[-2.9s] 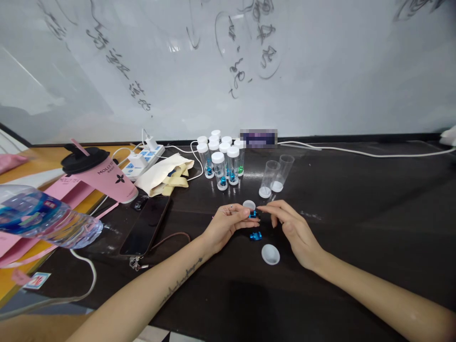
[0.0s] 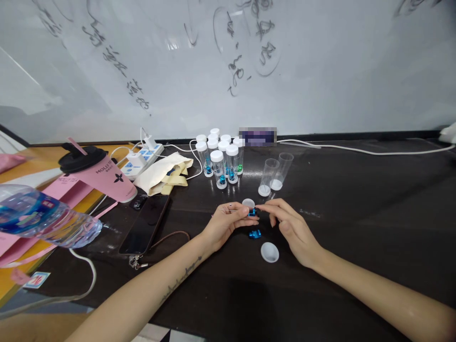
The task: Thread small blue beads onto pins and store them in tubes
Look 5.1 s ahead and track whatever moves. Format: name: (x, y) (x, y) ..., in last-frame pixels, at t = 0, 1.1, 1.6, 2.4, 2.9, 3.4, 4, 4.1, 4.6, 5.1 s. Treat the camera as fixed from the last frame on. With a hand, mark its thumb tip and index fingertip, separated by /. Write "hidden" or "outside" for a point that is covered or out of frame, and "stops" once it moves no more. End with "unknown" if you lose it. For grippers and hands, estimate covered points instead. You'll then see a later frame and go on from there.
blue bead piece on a metal pin: (253, 212) (253, 212) (253, 211) (252, 211) (252, 212) (252, 212) (257, 218) stops
left hand: (249, 209)/(250, 211) (249, 209)/(250, 211) (249, 209)/(250, 211) (249, 209)/(249, 211) (248, 209)/(249, 212) (249, 209)/(250, 212) (254, 215)/(255, 215) stops
right hand: (283, 222)/(258, 208) (283, 223)/(258, 206) (283, 223)/(257, 207) (284, 222)/(257, 208) (283, 222)/(258, 207) (283, 222)/(258, 208) (267, 218)/(259, 218) (262, 222)/(261, 223) stops

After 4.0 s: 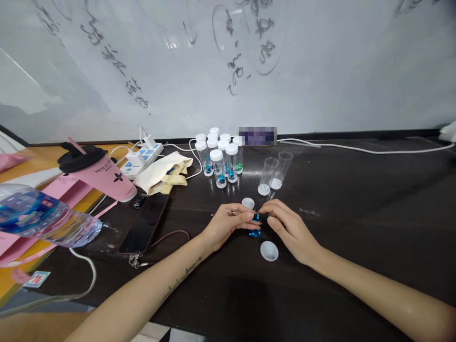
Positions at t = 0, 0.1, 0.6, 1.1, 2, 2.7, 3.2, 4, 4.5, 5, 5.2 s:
left hand: (253, 214)/(255, 214) (255, 216)/(256, 215) (256, 218)/(257, 216) (255, 216)/(256, 215) (254, 216)/(255, 214) (252, 214)/(253, 213) (253, 213)/(253, 213) (253, 215)/(253, 214) (257, 221)/(257, 219) (262, 228)/(260, 221) (256, 216)/(268, 219)
right hand: (266, 217)/(259, 217) (262, 221)/(260, 222) (262, 219)/(262, 224) (261, 220)/(261, 221) (271, 215)/(260, 217) (275, 215)/(259, 215) (277, 218)/(259, 214) (279, 219)/(259, 217) (261, 222)/(259, 227) (265, 228)/(260, 234) (276, 194)/(264, 196)

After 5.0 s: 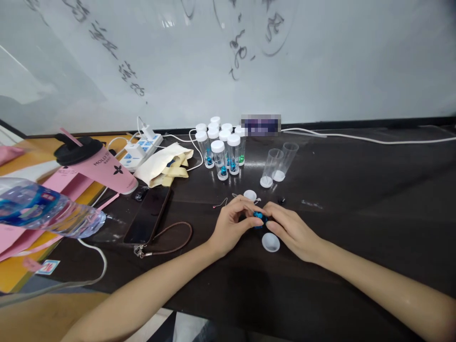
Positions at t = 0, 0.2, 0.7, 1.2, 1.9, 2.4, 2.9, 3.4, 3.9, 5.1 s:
blue bead piece on a metal pin: (259, 216) (258, 212) (277, 173) (281, 143) (259, 179) (248, 194) (248, 190) (245, 182) (246, 182) hidden
clear plastic tube: (270, 168) (270, 168) (270, 168) (269, 168) (260, 175) (255, 183) (259, 175) (252, 169) (258, 165) (260, 175)
white tube cap: (250, 196) (250, 196) (250, 196) (250, 196) (250, 196) (250, 196) (250, 196) (251, 196) (288, 151) (281, 160)
left hand: (265, 221)/(263, 214) (259, 210)/(271, 212) (276, 162)/(284, 166) (285, 165)/(277, 154) (285, 168)/(285, 155) (275, 168)/(280, 161) (272, 164)/(275, 152) (265, 167)/(265, 149) (276, 163)/(270, 142) (286, 176)/(281, 162)
right hand: (268, 221)/(263, 226) (280, 187)/(268, 189) (295, 135)/(291, 145) (310, 122)/(297, 120) (297, 157)/(285, 169) (287, 175)/(280, 186) (300, 161)/(283, 155) (247, 202)/(245, 190) (282, 158)/(278, 135) (281, 162)/(270, 159)

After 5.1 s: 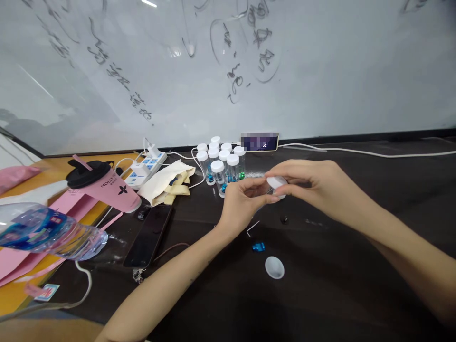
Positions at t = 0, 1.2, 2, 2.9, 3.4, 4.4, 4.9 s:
clear plastic tube: (259, 195) (196, 195) stops
clear plastic tube: (282, 190) (263, 193) stops
white tube cap: (276, 182) (188, 180) stops
pink-tipped metal pin: (225, 230) (225, 230) (225, 230) (276, 229) (279, 230) (271, 244) (271, 244)
left hand: (283, 198)/(277, 183) (200, 189)/(189, 182) (224, 228)/(224, 227) (258, 228)/(257, 228) (263, 254)/(264, 250) (274, 255)/(267, 251) (278, 256)/(266, 253)
right hand: (277, 185)/(266, 181) (258, 194)/(253, 174) (285, 183)/(273, 169) (283, 231)/(291, 249) (288, 230)/(291, 247) (282, 241)/(276, 247) (285, 239)/(278, 248)

